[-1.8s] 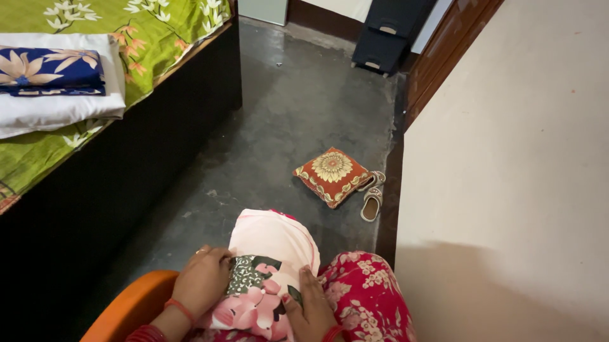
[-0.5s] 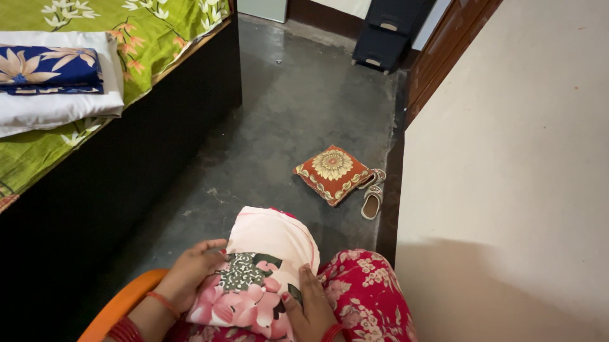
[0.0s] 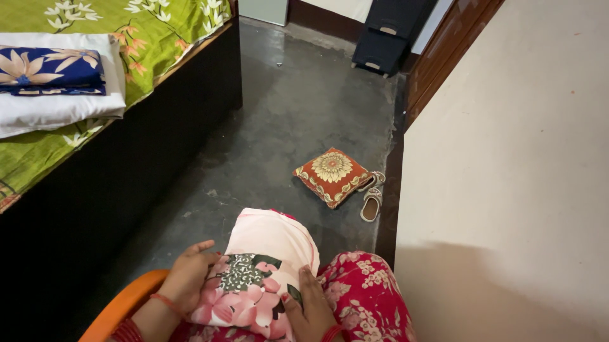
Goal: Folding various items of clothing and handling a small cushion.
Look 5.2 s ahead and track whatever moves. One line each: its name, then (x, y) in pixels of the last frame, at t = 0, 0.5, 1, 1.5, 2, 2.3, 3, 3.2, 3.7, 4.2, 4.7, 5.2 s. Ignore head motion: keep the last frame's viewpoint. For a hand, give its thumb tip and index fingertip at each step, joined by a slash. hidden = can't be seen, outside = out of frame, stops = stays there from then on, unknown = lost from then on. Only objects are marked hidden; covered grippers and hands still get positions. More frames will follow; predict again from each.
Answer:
left hand: (216, 257)/(214, 242) (215, 253)/(207, 237) (217, 250)/(217, 239) (216, 250)/(204, 236) (227, 258)/(224, 251) (225, 258)/(225, 252) (221, 256)/(221, 247) (222, 253)/(222, 245) (269, 283)/(267, 251) (253, 264)/(240, 243) (233, 258)/(229, 251) (263, 272)/(257, 247)

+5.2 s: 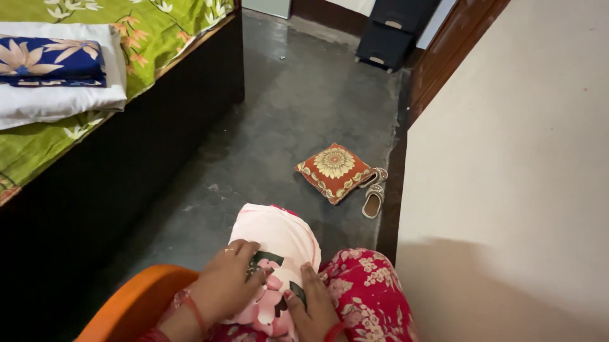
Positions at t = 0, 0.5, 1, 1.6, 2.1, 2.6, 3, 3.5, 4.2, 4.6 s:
pink floral pillowcase: (267, 271) (268, 273) (267, 264) (268, 266) (265, 266) (270, 255) (268, 252) (268, 242) (287, 248) (268, 252)
left hand: (266, 269)/(259, 244) (264, 267)/(249, 238) (251, 251)/(233, 232) (263, 328)/(277, 273) (262, 316)/(278, 277) (244, 268)/(255, 249) (219, 235)/(226, 224) (213, 237)/(220, 212) (216, 231)/(232, 217) (216, 210)/(230, 210)
right hand: (291, 295)/(305, 268) (291, 294)/(305, 268) (296, 288)/(311, 261) (300, 290)/(306, 265) (298, 289)/(305, 265) (298, 284)/(304, 260) (278, 301)/(287, 263) unknown

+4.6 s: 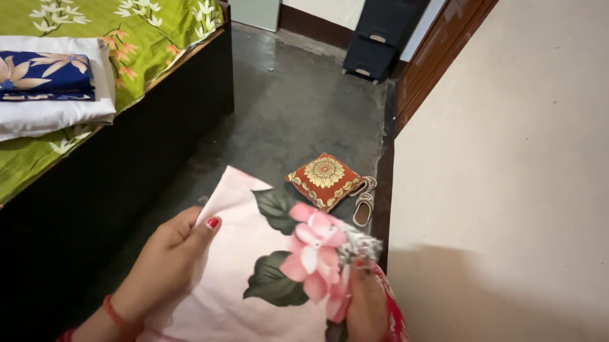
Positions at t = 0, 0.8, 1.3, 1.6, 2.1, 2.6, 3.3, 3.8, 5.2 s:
pink floral pillowcase: (264, 266) (278, 287) (272, 283) (268, 284) (260, 291) (264, 297) (263, 301) (263, 302) (263, 287)
left hand: (212, 224)/(225, 225) (208, 277)/(231, 263) (216, 292)/(230, 273) (219, 270)/(229, 274) (217, 269)/(219, 286) (214, 266)/(207, 252) (262, 301)/(251, 262) (249, 279)/(230, 265) (252, 321)/(275, 282)

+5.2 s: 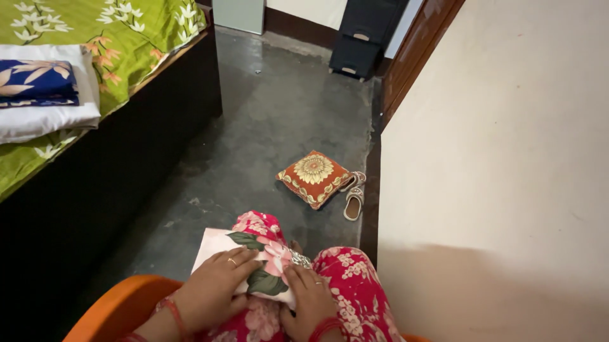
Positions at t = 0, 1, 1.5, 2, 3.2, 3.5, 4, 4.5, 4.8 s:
pink floral pillowcase: (252, 265) (247, 262) (242, 271) (252, 269) (240, 277) (230, 272) (227, 264) (229, 268) (234, 268)
left hand: (243, 297)/(263, 259) (192, 255)/(212, 240) (251, 287)/(242, 247) (228, 255)/(227, 252) (200, 255)/(187, 221) (194, 236)/(191, 221) (184, 243)/(192, 226) (196, 247)/(184, 222) (196, 257)/(194, 227)
right hand: (283, 306)/(287, 268) (289, 300)/(282, 271) (291, 298)/(283, 271) (294, 298)/(285, 271) (292, 274)/(310, 246) (269, 294)/(268, 269) (256, 302)/(268, 261) (275, 296)/(269, 258) (286, 282)/(274, 258)

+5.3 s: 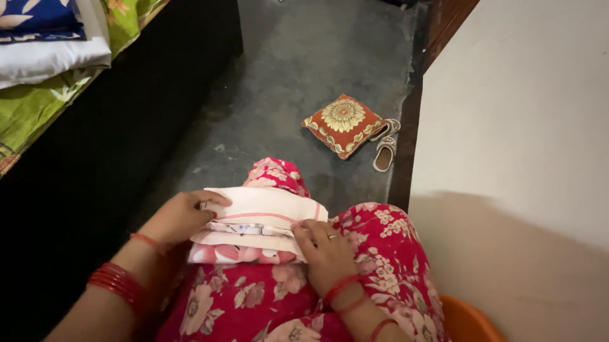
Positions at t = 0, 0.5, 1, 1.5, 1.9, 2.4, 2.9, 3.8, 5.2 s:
pink floral pillowcase: (255, 226) (256, 226) (256, 234) (260, 234) (266, 237) (257, 240) (268, 236) (257, 232) (264, 237)
left hand: (211, 221)/(229, 208) (292, 230)/(282, 196) (280, 247)/(247, 203) (241, 205)/(234, 211) (255, 201)/(232, 168) (277, 220)/(267, 194) (267, 213)/(262, 196) (264, 201)/(266, 184) (231, 211)/(209, 205)
right hand: (310, 249)/(296, 227) (312, 203)/(297, 179) (278, 242)/(286, 205) (284, 238)/(304, 205) (296, 237)/(319, 203) (283, 237)/(295, 210) (284, 241)/(304, 216) (276, 226)/(292, 198) (315, 234)/(329, 218)

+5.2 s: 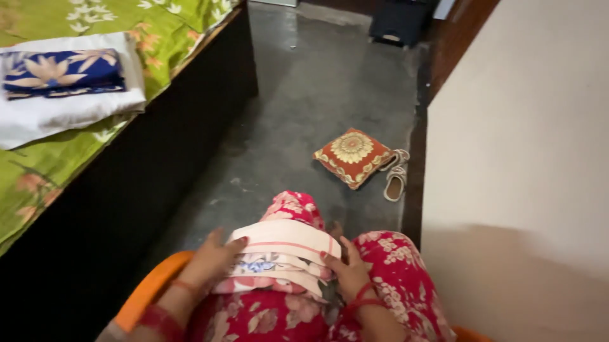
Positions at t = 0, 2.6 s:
pink floral pillowcase: (278, 259) (137, 64)
left hand: (246, 235)/(225, 230) (237, 155)/(238, 153)
right hand: (326, 255)/(339, 239) (324, 228)/(324, 219)

